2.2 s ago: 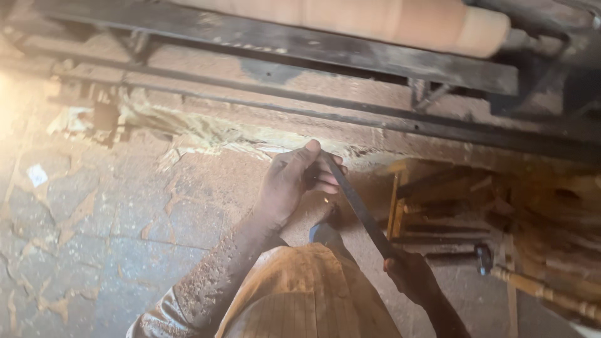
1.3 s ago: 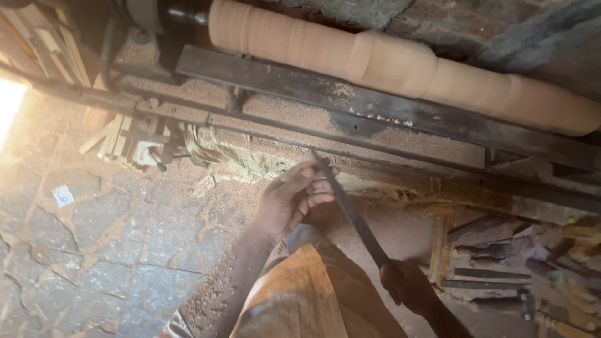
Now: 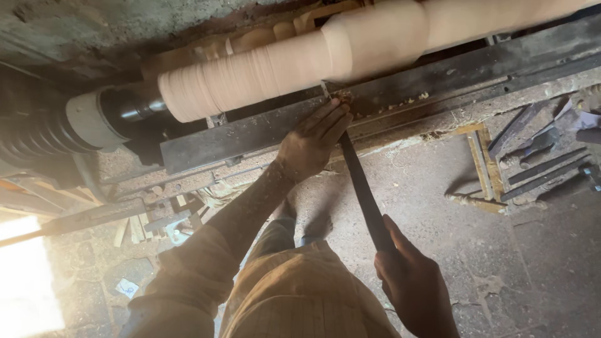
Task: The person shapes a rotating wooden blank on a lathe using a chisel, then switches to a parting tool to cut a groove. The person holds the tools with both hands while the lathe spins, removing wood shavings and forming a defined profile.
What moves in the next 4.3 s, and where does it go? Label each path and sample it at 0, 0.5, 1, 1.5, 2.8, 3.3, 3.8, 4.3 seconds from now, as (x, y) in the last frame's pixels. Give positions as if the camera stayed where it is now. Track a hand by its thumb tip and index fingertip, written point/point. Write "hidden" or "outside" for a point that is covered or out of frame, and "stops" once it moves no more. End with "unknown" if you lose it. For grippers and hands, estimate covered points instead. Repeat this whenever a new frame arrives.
long dark metal turning chisel: (361, 184) (363, 183) (356, 184) (353, 184) (355, 186) (347, 185) stops
left hand: (335, 126)/(352, 114) (338, 121)/(350, 115) (331, 117)/(347, 116) (330, 125)/(345, 119) (330, 130)/(342, 120) (329, 125)/(341, 119) (322, 125)/(342, 116) (326, 129)/(343, 114)
right hand: (375, 258)/(379, 230) (385, 258)/(383, 223) (381, 255)/(374, 222) (366, 269)/(374, 228) (375, 261)/(373, 227) (360, 258)/(367, 222) (358, 259)/(361, 222) (361, 258)/(363, 242)

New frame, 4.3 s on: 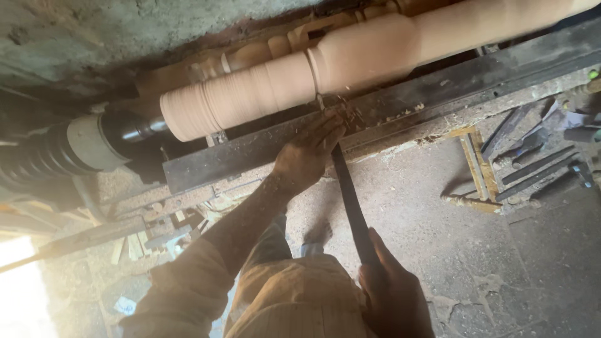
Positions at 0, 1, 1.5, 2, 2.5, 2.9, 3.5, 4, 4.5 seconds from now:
long dark metal turning chisel: (349, 197) (357, 187) (348, 189) (344, 193) (344, 193) (344, 195) (346, 190) (349, 188) (352, 182)
left hand: (325, 141)/(341, 126) (314, 135)/(324, 129) (309, 139)/(322, 132) (304, 139)/(321, 132) (305, 141)/(320, 135) (312, 143)/(325, 136) (313, 144)/(325, 135) (312, 140)/(325, 134) (311, 135)/(324, 129)
right hand: (365, 268)/(367, 251) (403, 256)/(395, 222) (384, 261)/(379, 247) (373, 267)/(366, 233) (377, 267)/(375, 239) (373, 269)/(367, 238) (385, 261)/(381, 232) (392, 257)/(392, 227) (392, 258)/(385, 231)

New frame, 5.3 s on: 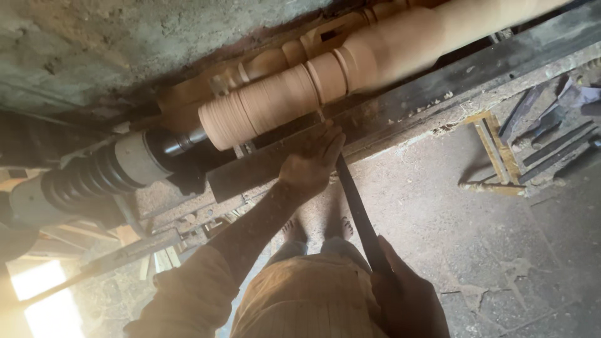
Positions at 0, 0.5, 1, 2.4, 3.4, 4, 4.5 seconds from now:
long dark metal turning chisel: (355, 202) (351, 202) (366, 200) (387, 180) (379, 195) (342, 210) (339, 208)
left hand: (327, 151)/(340, 135) (328, 149)/(339, 131) (342, 150)/(352, 135) (338, 136)/(352, 124) (347, 150)/(353, 130) (327, 157)/(334, 138) (329, 162)/(333, 146)
right hand: (375, 274)/(380, 238) (368, 274)/(376, 242) (390, 265)/(394, 237) (435, 247)/(422, 214) (413, 262)/(400, 236) (351, 287)/(358, 247) (343, 276)/(351, 234)

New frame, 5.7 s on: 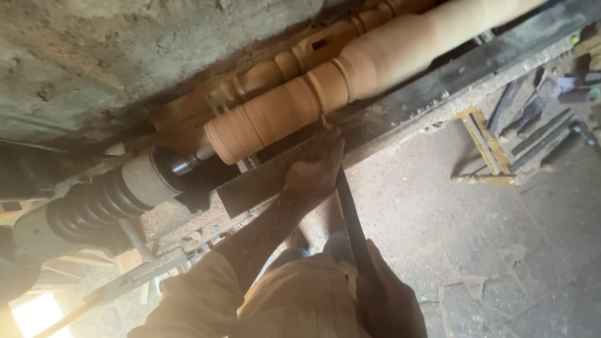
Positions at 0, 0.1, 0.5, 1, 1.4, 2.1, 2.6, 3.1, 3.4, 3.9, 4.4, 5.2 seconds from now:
long dark metal turning chisel: (348, 208) (349, 208) (385, 201) (379, 198) (378, 195) (375, 197) (374, 196) (423, 170) (424, 162) (422, 165) (423, 161) (422, 157)
left hand: (336, 158)/(339, 138) (335, 158)/(340, 137) (352, 157)/(365, 133) (354, 144)/(364, 127) (356, 148)/(365, 131) (356, 151)/(363, 131) (355, 145)/(364, 127) (382, 135)/(391, 120) (372, 131)/(383, 116) (376, 128)/(384, 117) (369, 132)/(381, 116) (364, 126)/(377, 112)
right hand: (364, 277)/(372, 242) (366, 273)/(374, 241) (410, 263)/(413, 238) (394, 271)/(400, 227) (391, 284)/(400, 228) (392, 277)/(400, 235) (390, 273)/(394, 228) (469, 240)/(460, 203) (480, 219)/(468, 189) (475, 212)/(461, 183) (484, 212)/(472, 184) (485, 207)/(469, 179)

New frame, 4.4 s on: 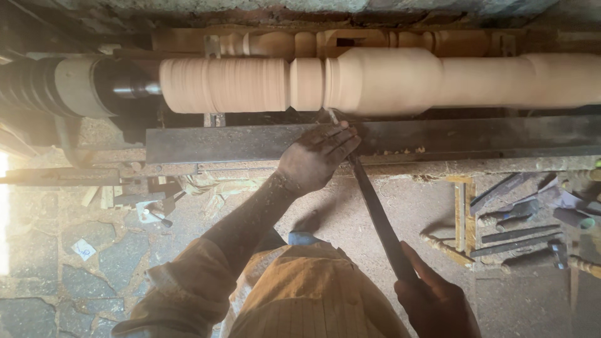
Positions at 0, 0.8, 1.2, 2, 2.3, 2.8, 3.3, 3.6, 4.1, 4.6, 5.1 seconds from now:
long dark metal turning chisel: (373, 203) (372, 198) (368, 204) (353, 213) (321, 216) (307, 216) (306, 215) (304, 213) (300, 210) (304, 211) (333, 214)
left hand: (336, 149)/(355, 139) (334, 142)/(353, 134) (344, 146)/(354, 133) (332, 159)/(346, 147) (318, 160)/(330, 146) (313, 158)/(328, 143) (317, 157)/(329, 141) (312, 158)/(328, 141) (312, 157)/(328, 138) (315, 155)/(332, 136) (321, 161)/(335, 141)
right hand: (400, 280)/(409, 248) (403, 276)/(408, 242) (386, 286)/(383, 248) (365, 290)/(373, 258) (321, 292)/(337, 260) (290, 292)/(316, 260) (285, 288)/(313, 260) (285, 286)/(311, 260) (279, 278)/(307, 253) (281, 278)/(309, 247) (335, 283)/(353, 255)

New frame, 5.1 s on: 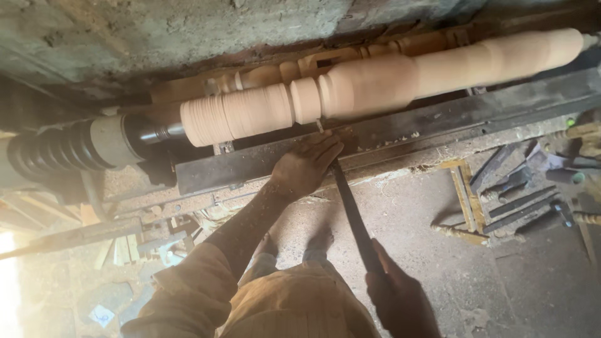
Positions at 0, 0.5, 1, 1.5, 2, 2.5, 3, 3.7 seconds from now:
long dark metal turning chisel: (352, 209) (370, 190) (374, 182) (354, 206) (343, 211) (341, 214) (352, 210) (351, 210)
left hand: (331, 164)/(339, 144) (338, 159)/(335, 140) (335, 150)/(329, 134) (325, 160)/(337, 142) (325, 159)/(338, 146) (324, 161)/(336, 144) (323, 156)/(338, 142) (322, 157)/(338, 140)
right hand: (370, 271)/(379, 244) (411, 252)/(404, 217) (421, 229)/(407, 199) (380, 273)/(385, 241) (359, 290)/(362, 255) (353, 293)/(362, 255) (372, 286)/(379, 251) (367, 274)/(371, 239)

